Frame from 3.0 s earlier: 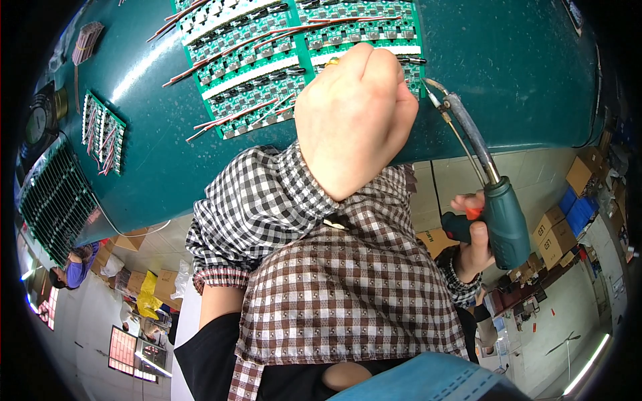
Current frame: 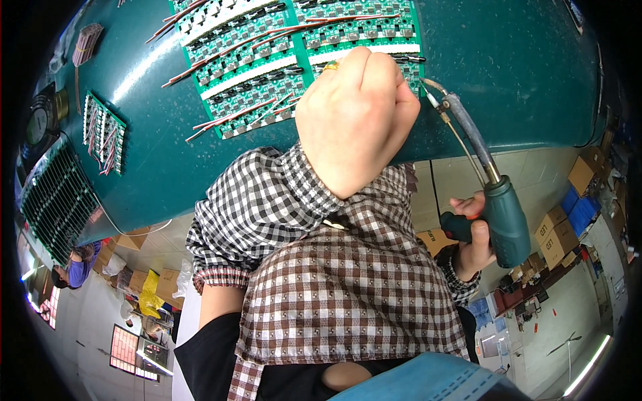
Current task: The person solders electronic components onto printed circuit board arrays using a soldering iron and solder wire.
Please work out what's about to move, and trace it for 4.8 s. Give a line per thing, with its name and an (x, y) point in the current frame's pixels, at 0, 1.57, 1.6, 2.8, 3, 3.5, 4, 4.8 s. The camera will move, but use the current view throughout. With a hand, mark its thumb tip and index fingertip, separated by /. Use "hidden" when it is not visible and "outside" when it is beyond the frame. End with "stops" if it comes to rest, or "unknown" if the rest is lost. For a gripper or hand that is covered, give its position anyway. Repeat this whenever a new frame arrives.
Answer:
green soldering gun: (500, 206) (574, 99) stops
circuit board panel with wires: (361, 28) (361, 28) (361, 28) (322, 104) (326, 100) (450, 76) (489, 48) (453, 50)
circuit board panel with wires: (244, 60) (244, 60) (244, 60) (244, 60) (244, 60) (244, 60) (244, 60) (284, 89)
right hand: (477, 226)/(481, 191) (588, 103)/(577, 90) (587, 101)/(575, 87) (450, 46)/(360, 80) (447, 52)/(356, 83) (520, 85)/(483, 52) (535, 80)/(510, 51) (465, 83)/(440, 60)

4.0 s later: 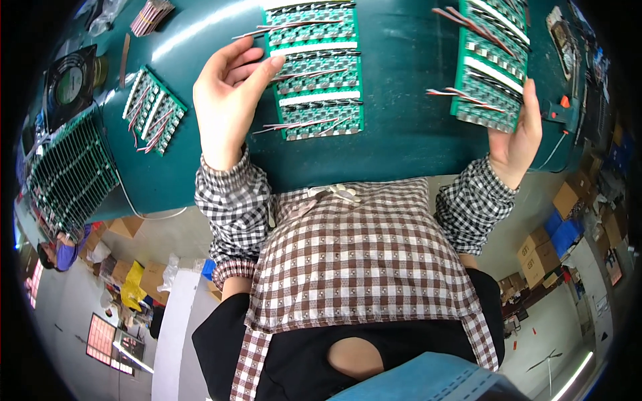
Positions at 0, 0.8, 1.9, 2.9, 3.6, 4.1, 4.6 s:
circuit board panel with wires: (492, 60) (460, 58) (538, 89) (388, 41) outside hidden hidden
circuit board panel with wires: (316, 68) (313, 66) (358, 73) outside outside hidden hidden
left hand: (277, 61)/(248, 43) (258, 62)/(252, 49) (289, 59)/(291, 24) (334, 46)/(321, 15) outside unknown
right hand: (528, 86)/(509, 62) (469, 85)/(450, 63) (535, 113)/(518, 82) (444, 63)/(445, 25) outside unknown

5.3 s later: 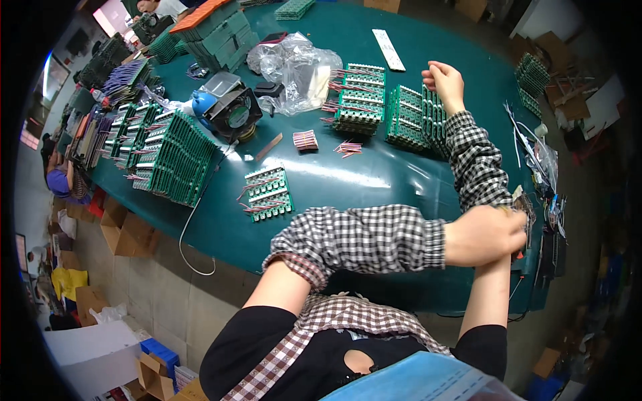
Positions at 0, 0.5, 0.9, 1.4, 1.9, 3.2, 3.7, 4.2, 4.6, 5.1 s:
circuit board panel without wires: hidden hidden hidden hidden (447, 116) (385, 243) (382, 241) (382, 243) (381, 245) (388, 243)
circuit board panel without wires: hidden hidden hidden (448, 112) (457, 119) (438, 236) (437, 243) (434, 249) (430, 251) (431, 254)
left hand: (507, 258)/(516, 245) (474, 297)/(486, 273) (436, 286)/(446, 281) (423, 204)/(426, 200) (443, 132)/(438, 122) (362, 260)/(363, 237) (399, 266)/(414, 233) unknown
right hand: (431, 65)/(428, 62) (500, 63)/(497, 63) (434, 136)/(448, 116) (440, 146)/(447, 125) (452, 142)/(459, 125) (415, 267)/(430, 248) (413, 270)/(425, 250) (411, 278)/(420, 259) (410, 280)/(417, 262) (518, 269)/(514, 286)

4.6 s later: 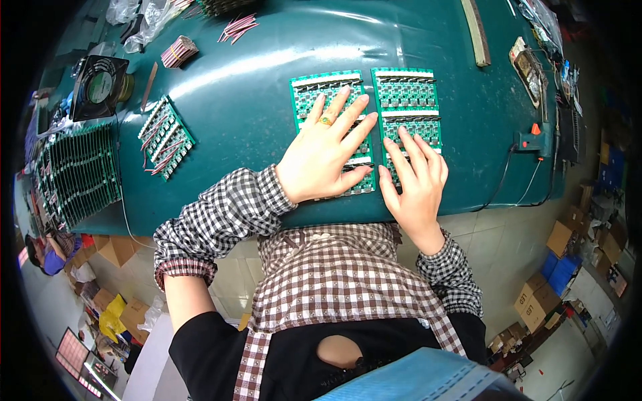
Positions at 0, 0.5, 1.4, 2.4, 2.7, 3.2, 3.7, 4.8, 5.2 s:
green soldering gun: (537, 140) (536, 144) (555, 160) (542, 147) (549, 150) (576, 155) (558, 137) (571, 170) (478, 166)
left hand: (365, 168)/(378, 116) (350, 157)/(330, 169) (335, 152)/(321, 173) (336, 155)/(328, 175) (337, 155)/(329, 174) (336, 154)/(326, 175) (337, 154)/(328, 175) (347, 145)/(343, 152) (361, 110)/(365, 94)
right hand: (388, 169)/(391, 143) (530, 140)/(527, 159) (553, 150)/(547, 144) (547, 163)/(554, 140) (556, 163)/(562, 138) (571, 145)/(565, 140) (544, 139)/(554, 140) (558, 154)/(561, 146) (465, 179)/(453, 153)

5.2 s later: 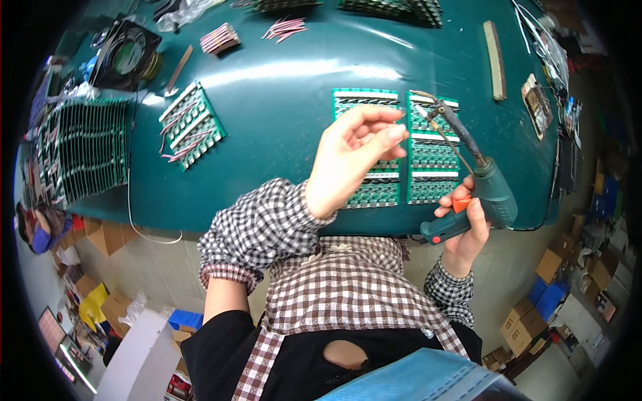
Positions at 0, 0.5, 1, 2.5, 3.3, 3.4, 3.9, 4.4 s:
green soldering gun: (488, 190) (472, 189) (480, 186) (486, 176) (486, 169) (490, 172) (491, 182) (494, 185)
short red and white wire: hidden hidden hidden (258, 128) (249, 156) (249, 156) (253, 147) hidden
left hand: (397, 131)/(398, 116) (378, 114)/(387, 115) (371, 93)/(369, 89) (251, 135)/(252, 130) (217, 152)/(190, 90) (216, 148)/(189, 85) (254, 150)/(238, 142) (316, 116)/(313, 109)
right hand: (475, 201)/(465, 178) (456, 201)/(449, 178) (466, 195)/(457, 175) (475, 183)/(468, 166) (476, 177)/(466, 158) (478, 180)/(467, 159) (477, 187)/(470, 169) (479, 193)/(472, 172)

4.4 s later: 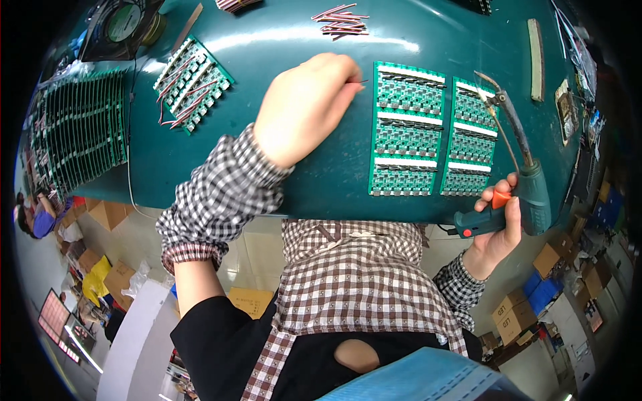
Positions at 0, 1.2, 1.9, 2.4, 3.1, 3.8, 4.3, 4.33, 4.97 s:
green soldering gun: (530, 192) (508, 190) (528, 213) (542, 214) (527, 200) (508, 193) (499, 193) (498, 193) (487, 191)
short red and white wire: hidden hidden hidden hidden (345, 73) (359, 102) stops
left hand: (351, 87)/(348, 78) (361, 98)/(368, 93) (348, 83)/(345, 79) (349, 76)/(345, 73) (358, 80)/(354, 75) (367, 103)/(361, 99) (369, 103)/(365, 97) stops
right hand: (514, 198)/(510, 173) (492, 198)/(494, 169) (522, 215)/(519, 194) (544, 220)/(535, 199) (527, 212)/(508, 180) (500, 213)/(490, 179) (489, 212)/(476, 180) (488, 212)/(475, 180) (477, 208)/(466, 179)

